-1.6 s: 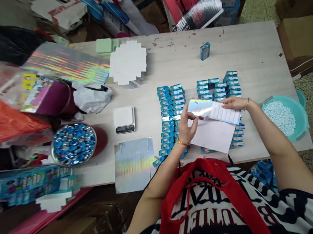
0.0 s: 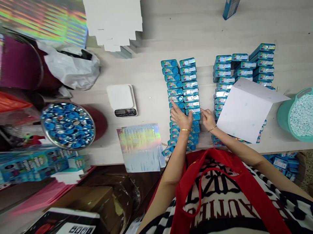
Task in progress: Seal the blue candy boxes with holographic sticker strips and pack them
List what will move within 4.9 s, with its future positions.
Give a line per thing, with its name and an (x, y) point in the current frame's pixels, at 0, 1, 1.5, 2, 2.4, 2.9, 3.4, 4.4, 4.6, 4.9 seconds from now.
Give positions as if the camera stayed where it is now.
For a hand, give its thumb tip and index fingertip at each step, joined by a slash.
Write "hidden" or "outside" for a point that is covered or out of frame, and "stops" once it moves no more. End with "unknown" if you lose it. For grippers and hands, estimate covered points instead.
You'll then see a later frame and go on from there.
white-backed sticker sheet: (247, 109) (247, 109) (247, 109) (247, 109) (243, 113) (243, 124) (238, 128) (245, 127) (249, 124) (244, 122)
holographic sticker strip: (175, 99) (196, 118) (195, 117) (195, 117) hidden hidden hidden hidden hidden hidden
holographic sticker strip: hidden hidden hidden hidden hidden hidden hidden hidden (237, 111) (214, 124)
left hand: (193, 109)/(171, 101) (190, 118)/(189, 121) (191, 118)/(190, 119) (191, 117)/(178, 114) (220, 91)/(217, 88) (233, 106)/(231, 105) (232, 107)/(233, 106) (232, 114)/(238, 106) (233, 118)/(233, 104) (208, 123)/(193, 109)
right hand: (203, 113)/(198, 107) (203, 116)/(205, 120) (201, 116)/(201, 119) (198, 124)/(193, 120) (258, 87)/(257, 84) (243, 113)/(243, 104) (235, 103)/(233, 107) (239, 101)/(238, 105) (245, 99)/(243, 101) (226, 120)/(219, 115)

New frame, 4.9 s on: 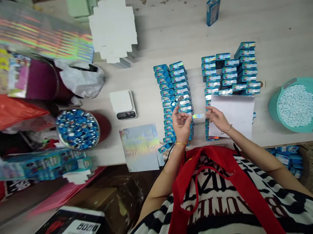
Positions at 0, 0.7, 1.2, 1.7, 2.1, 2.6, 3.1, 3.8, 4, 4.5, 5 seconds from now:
white-backed sticker sheet: (232, 116) (232, 116) (232, 116) (232, 116) (232, 116) (232, 116) (232, 116) (231, 116) (232, 116) (225, 121) (228, 123)
holographic sticker strip: (198, 116) (185, 121) (186, 120) (184, 121) (184, 121) (184, 121) (184, 121) hidden hidden hidden hidden
holographic sticker strip: (179, 101) (168, 115) (168, 113) (168, 122) (187, 128) (187, 127) (186, 127) hidden hidden hidden hidden
left hand: (191, 114)/(177, 104) (179, 121)/(169, 114) (182, 120)/(167, 114) (174, 123)/(172, 123) (182, 127)/(181, 129) (182, 127)/(182, 129) (183, 126)/(173, 125) (213, 98)/(211, 91) (216, 103)/(217, 98) (208, 103)/(211, 101) (206, 109)/(205, 102)
right hand: (207, 111)/(205, 109) (191, 119)/(192, 122) (191, 121)/(192, 117) (190, 119)/(189, 115) (189, 125)/(194, 128) (194, 125)/(191, 121) (193, 130)/(189, 126) (222, 111)/(221, 107) (222, 112)/(221, 105) (213, 99)/(213, 103) (218, 99)/(218, 103)

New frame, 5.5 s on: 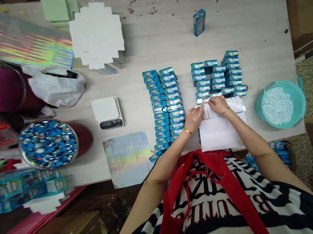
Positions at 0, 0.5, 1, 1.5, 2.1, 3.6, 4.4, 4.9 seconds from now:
holographic sticker strip: hidden (188, 127) (180, 138) (180, 137) (180, 137) (178, 137) hidden hidden
holographic sticker strip: (203, 102) (164, 115) (161, 130) (161, 129) hidden (180, 142) (177, 144) hidden
left hand: (201, 113)/(204, 103) (181, 128)/(162, 116) (174, 139)/(161, 132) (175, 138)/(162, 133) (171, 138)/(157, 135) (175, 144)/(175, 146) (175, 141)/(170, 141) (202, 106)/(202, 100)
right hand: (208, 101)/(208, 105) (193, 122)/(192, 122) (184, 137)/(188, 140) (184, 135)/(185, 138) (185, 139)/(184, 136) (185, 140)/(188, 142) (185, 131)/(184, 125) (211, 118)/(208, 113)

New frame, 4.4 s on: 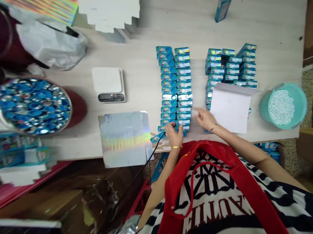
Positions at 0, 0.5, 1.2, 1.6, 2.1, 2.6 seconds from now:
white-backed sticker sheet: (231, 108) (231, 110) (232, 113) (230, 114) stops
holographic sticker strip: hidden hidden hidden (205, 106) (184, 138) (184, 134)
left hand: (182, 123)/(176, 123) (214, 94)/(215, 88) (210, 95)/(213, 96) (205, 105)/(202, 107) (179, 136)/(177, 138) (177, 134)/(177, 136)
right hand: (194, 114)/(194, 109) (221, 107)/(218, 102) (215, 92)/(215, 96) (215, 94)/(214, 90) (187, 137)/(191, 140) (188, 133)/(189, 137)

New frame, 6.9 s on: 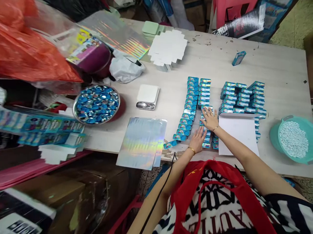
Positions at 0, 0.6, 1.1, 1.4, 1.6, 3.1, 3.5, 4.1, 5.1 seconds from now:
white-backed sticker sheet: (238, 135) (238, 135) (238, 135) (238, 135) (238, 135) (207, 171) (90, 232) (97, 168) hidden
holographic sticker sheet: (140, 143) (140, 143) (140, 143) (140, 143) (140, 143) (140, 143) (140, 143) (140, 143) (145, 137)
row of blue candy boxes: (205, 113) (206, 116) (207, 118) (209, 120) (209, 119) hidden (180, 121) stops
left hand: (202, 145)/(206, 130) (201, 110)/(197, 106) (206, 102)/(201, 99) unknown
right hand: (201, 118)/(202, 110) (203, 85)/(205, 78) (201, 86)/(203, 80) (209, 89)/(210, 83) (210, 88)/(211, 81) unknown

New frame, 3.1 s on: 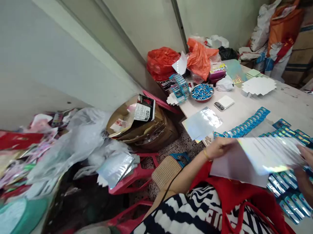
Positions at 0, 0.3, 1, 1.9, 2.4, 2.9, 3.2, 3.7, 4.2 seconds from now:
white-backed sticker sheet: (254, 161) (159, 141) (171, 121) hidden hidden hidden hidden hidden hidden
holographic sticker sheet: (202, 124) (202, 124) (202, 124) (201, 125) (199, 123) (200, 125) (205, 120) (252, 130) (259, 129)
holographic sticker sheet: hidden hidden hidden hidden hidden hidden (198, 118) (203, 124) (199, 98)
left hand: (233, 146)/(239, 145) (153, 146)/(153, 145) (168, 119)/(166, 118) (183, 118)/(183, 119) (182, 114)/(184, 115) (186, 121)/(186, 122) (191, 118)/(191, 114) (196, 120)/(196, 118) (189, 98)/(189, 97)

